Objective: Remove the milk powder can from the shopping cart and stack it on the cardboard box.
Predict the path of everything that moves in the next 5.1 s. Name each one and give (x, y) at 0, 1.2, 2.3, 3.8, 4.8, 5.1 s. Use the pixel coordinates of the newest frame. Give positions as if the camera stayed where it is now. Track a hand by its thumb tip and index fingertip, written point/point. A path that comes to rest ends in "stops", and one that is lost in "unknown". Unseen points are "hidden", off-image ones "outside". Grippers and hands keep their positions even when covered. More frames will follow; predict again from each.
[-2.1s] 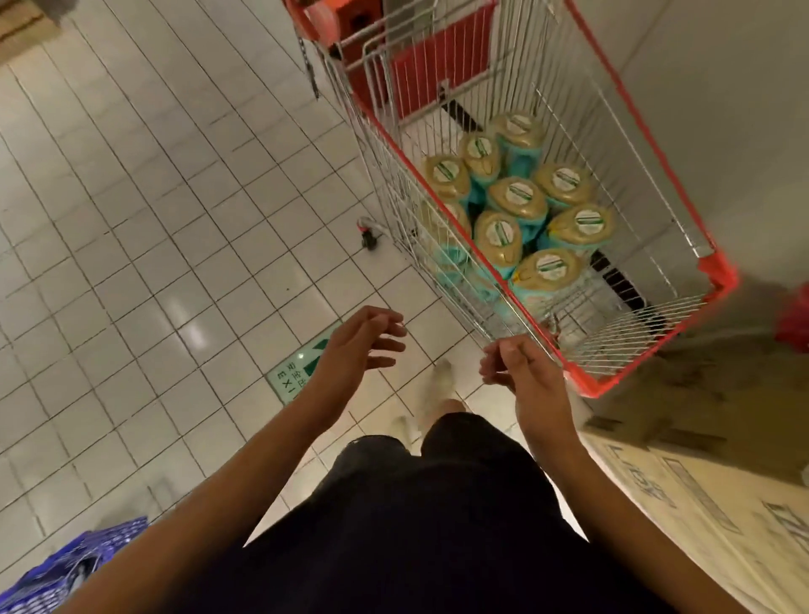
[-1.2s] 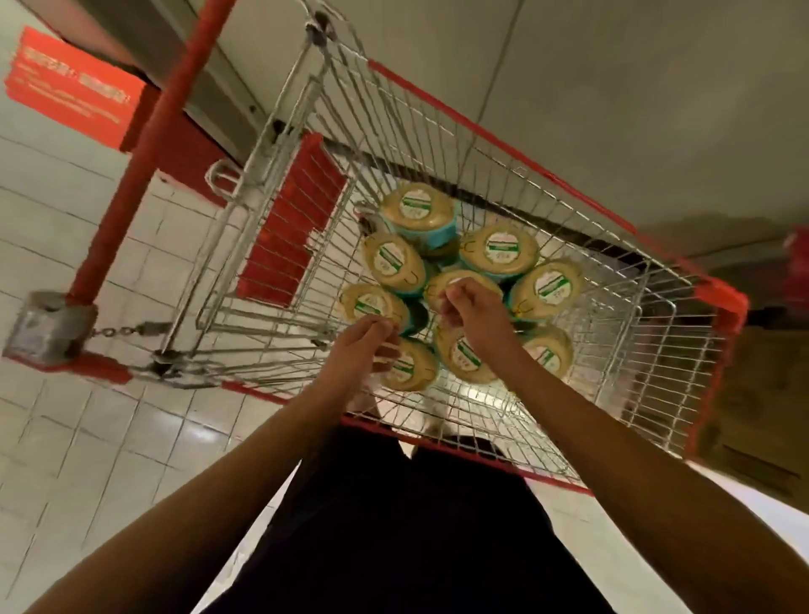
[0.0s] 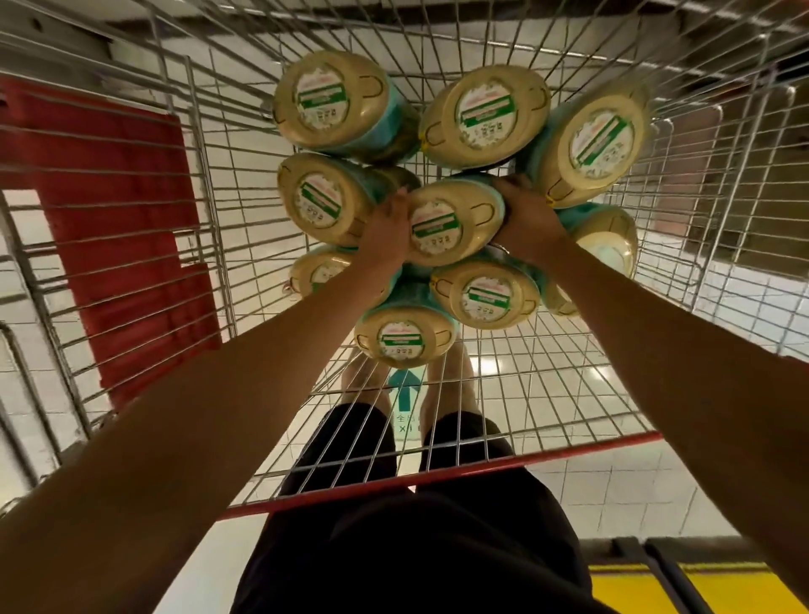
teal can with gold lid: (451, 222) (664, 603) outside hidden hidden hidden
left hand: (399, 190)/(413, 200) (610, 534)/(629, 476) outside unknown
right hand: (477, 228)/(479, 187) outside outside unknown

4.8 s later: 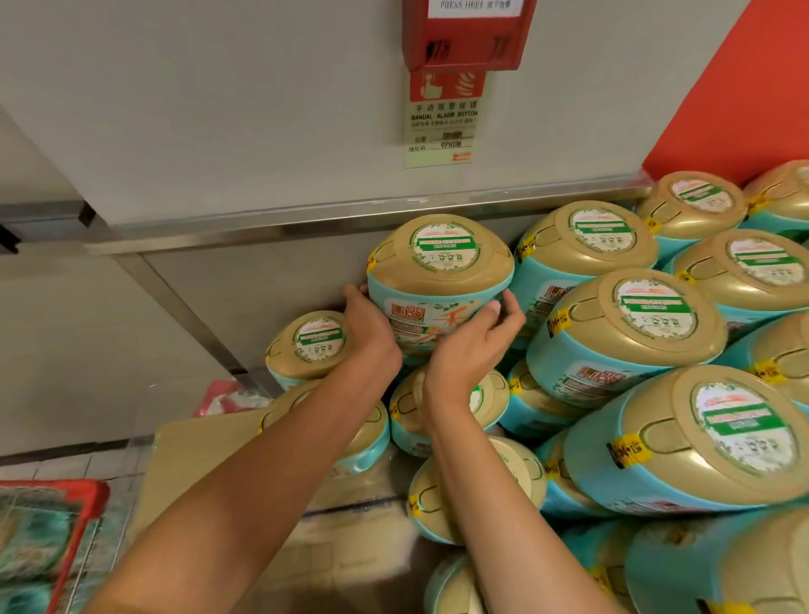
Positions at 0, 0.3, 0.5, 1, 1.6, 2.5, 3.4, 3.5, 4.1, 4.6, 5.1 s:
left hand: (358, 288)/(390, 293) (363, 281)/(399, 284) (363, 278)/(389, 284) (339, 387)/(371, 387) outside unknown
right hand: (496, 307)/(501, 292) (495, 306)/(507, 288) (495, 308)/(500, 294) (473, 422)/(459, 411) outside unknown

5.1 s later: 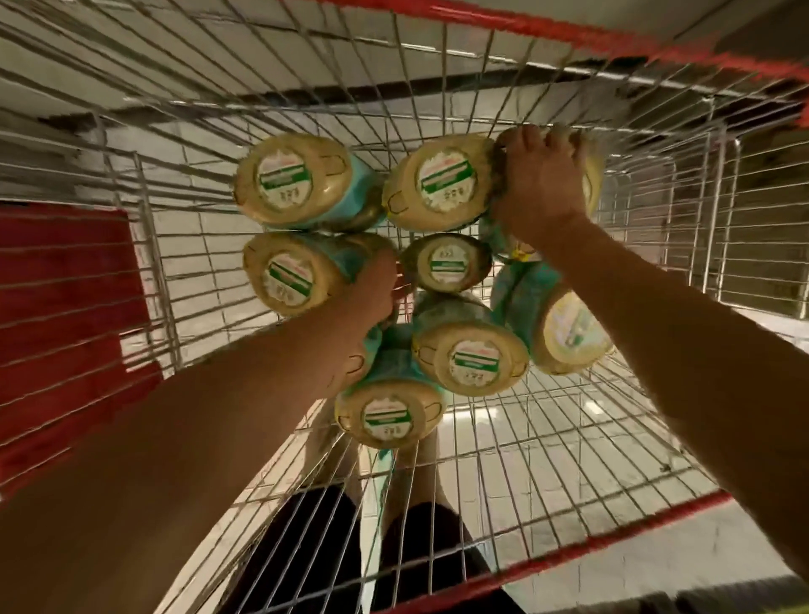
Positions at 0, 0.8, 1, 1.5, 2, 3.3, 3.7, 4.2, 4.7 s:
teal can with gold lid: (440, 182) (420, 238) (419, 283) (764, 607) outside outside outside hidden hidden
left hand: (393, 254)/(409, 263) (377, 259)/(402, 238) (331, 249)/(375, 248) (530, 414)/(648, 486) outside outside unknown
right hand: (502, 196)/(513, 145) (473, 256)/(475, 215) (477, 325)/(494, 271) outside outside outside unknown

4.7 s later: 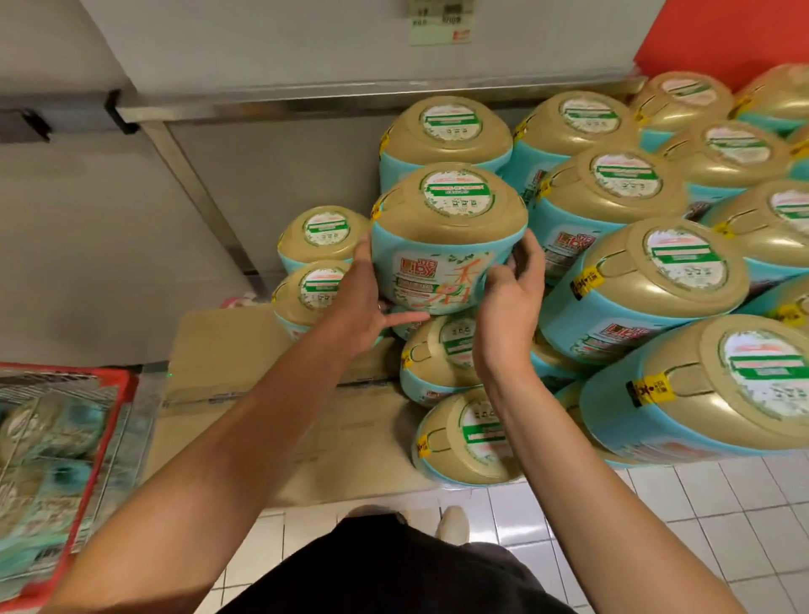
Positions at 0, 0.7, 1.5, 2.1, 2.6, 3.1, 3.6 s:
teal can with gold lid: (449, 237) (462, 224) (460, 218) (460, 218) hidden hidden hidden
left hand: (368, 235)/(401, 250) (373, 224)/(407, 237) (350, 379)/(375, 388) outside outside outside outside
right hand: (495, 271)/(520, 231) (462, 276)/(501, 246) (466, 409)/(455, 403) outside outside outside outside

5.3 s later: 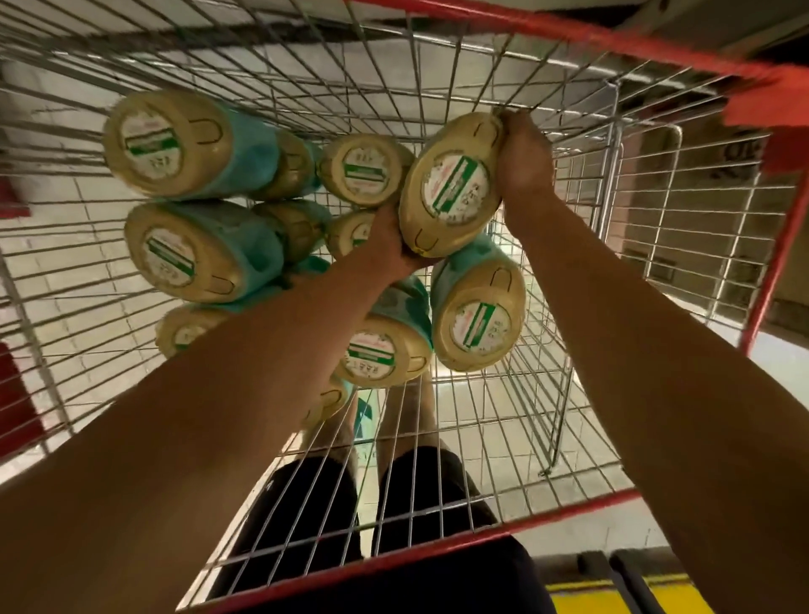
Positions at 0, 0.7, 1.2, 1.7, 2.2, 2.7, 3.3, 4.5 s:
teal can with gold lid: (451, 186) (354, 255) outside outside outside outside hidden hidden
left hand: (411, 196)/(436, 203) (269, 207)/(347, 230) (296, 539)/(388, 499) outside outside outside unknown
right hand: (511, 120)/(481, 131) (460, 286)/(460, 209) outside outside outside outside unknown

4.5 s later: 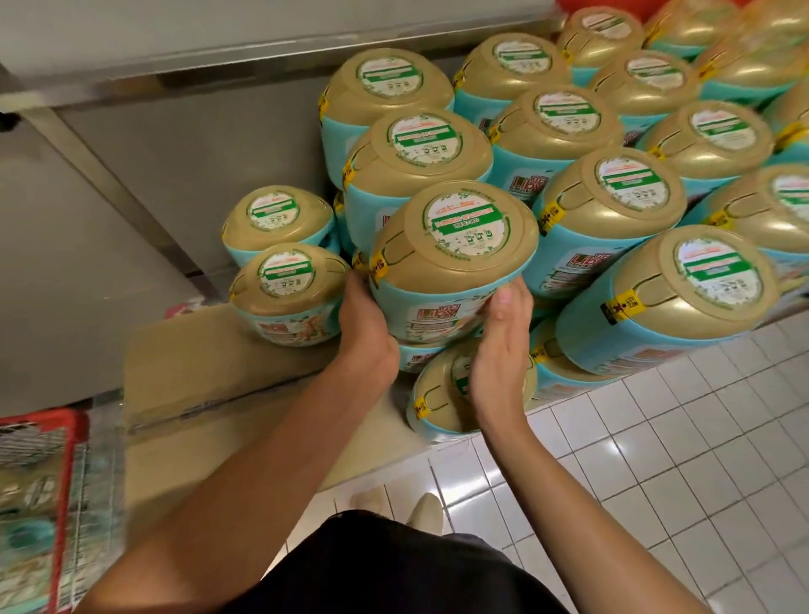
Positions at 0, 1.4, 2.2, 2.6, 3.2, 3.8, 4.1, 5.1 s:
teal can with gold lid: (453, 260) (476, 334) hidden hidden hidden hidden hidden hidden
left hand: (361, 269)/(393, 256) (316, 573)/(345, 564) unknown
right hand: (507, 292)/(500, 255) (464, 540)/(444, 540) outside outside outside outside outside outside

